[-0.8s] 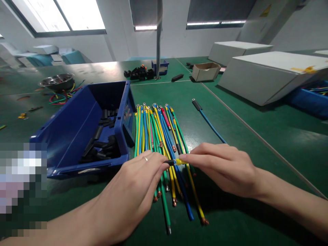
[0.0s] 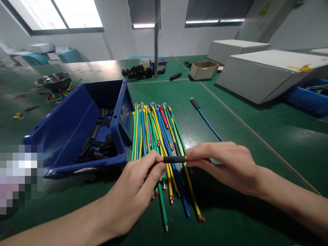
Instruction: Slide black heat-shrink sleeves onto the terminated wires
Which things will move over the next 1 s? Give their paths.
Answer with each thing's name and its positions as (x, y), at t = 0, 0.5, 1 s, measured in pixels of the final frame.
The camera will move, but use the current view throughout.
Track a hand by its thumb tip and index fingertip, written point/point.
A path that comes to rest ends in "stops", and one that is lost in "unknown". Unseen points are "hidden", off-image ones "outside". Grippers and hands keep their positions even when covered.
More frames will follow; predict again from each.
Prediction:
black heat-shrink sleeve: (174, 159) (175, 162) (174, 167)
left hand: (164, 163)/(160, 178) (167, 162)/(169, 185) (167, 165)/(160, 187)
right hand: (193, 160)/(188, 160) (190, 164)/(178, 160) (184, 167)/(177, 165)

